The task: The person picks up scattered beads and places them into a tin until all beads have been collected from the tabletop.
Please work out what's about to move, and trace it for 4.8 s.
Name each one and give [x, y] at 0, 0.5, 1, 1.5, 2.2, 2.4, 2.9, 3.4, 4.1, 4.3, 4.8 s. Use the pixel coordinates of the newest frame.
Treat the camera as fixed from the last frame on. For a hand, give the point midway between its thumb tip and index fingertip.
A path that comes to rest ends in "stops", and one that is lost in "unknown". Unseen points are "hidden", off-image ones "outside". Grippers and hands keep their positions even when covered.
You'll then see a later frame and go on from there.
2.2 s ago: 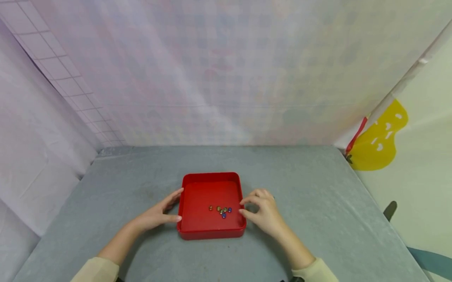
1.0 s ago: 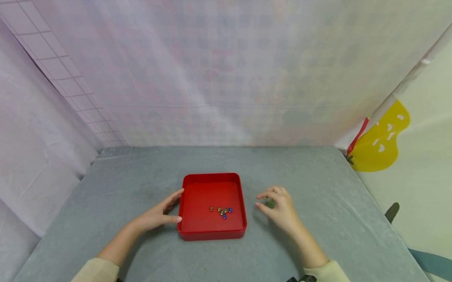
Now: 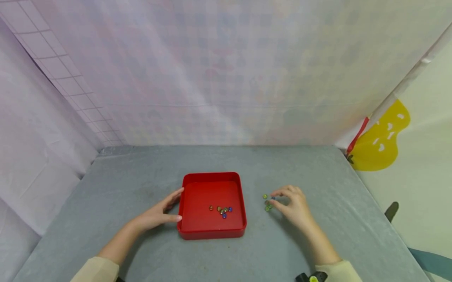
right hand: [276, 197] [279, 196] [277, 201] [276, 204] [275, 207] [275, 207] [275, 207] [275, 206] [273, 203] [272, 202] [269, 200]

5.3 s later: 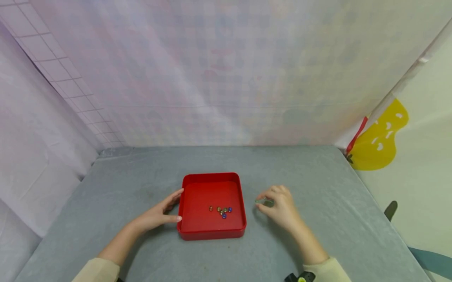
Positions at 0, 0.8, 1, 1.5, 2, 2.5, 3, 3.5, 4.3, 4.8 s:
green glass bead: [256, 202] [248, 203] [246, 205] [242, 207] [237, 208] [234, 220] stops
right hand: [263, 201] [254, 203] [252, 204] [247, 205] [243, 208] [241, 209] [244, 208] [249, 207] [259, 200] [264, 199]

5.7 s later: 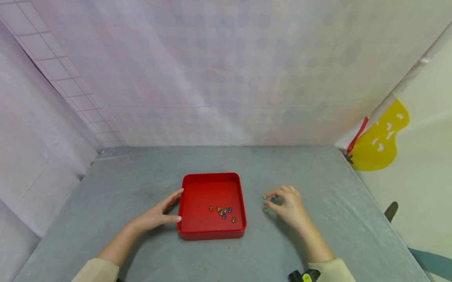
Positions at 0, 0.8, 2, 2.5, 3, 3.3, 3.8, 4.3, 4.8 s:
green glass bead: hidden hidden [271, 204] [270, 204] [270, 203] [269, 202] [268, 201] [265, 200] [262, 200]

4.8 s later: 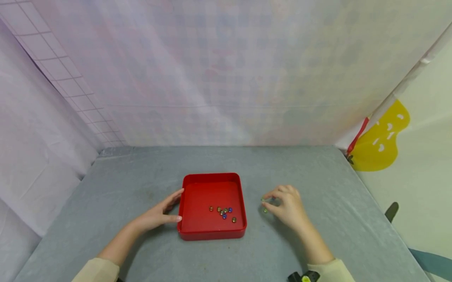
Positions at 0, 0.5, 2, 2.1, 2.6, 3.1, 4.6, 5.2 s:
green glass bead: [263, 201] [260, 201] [243, 207] [242, 208] [239, 208] hidden hidden hidden
right hand: [269, 199] [265, 200] [248, 207] [248, 207] [245, 207] [244, 207] [255, 200] [264, 196]

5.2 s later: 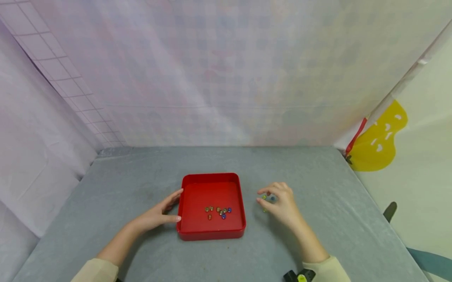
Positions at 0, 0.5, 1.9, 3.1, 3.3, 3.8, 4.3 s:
right hand: [263, 196] [269, 194] [277, 195] stops

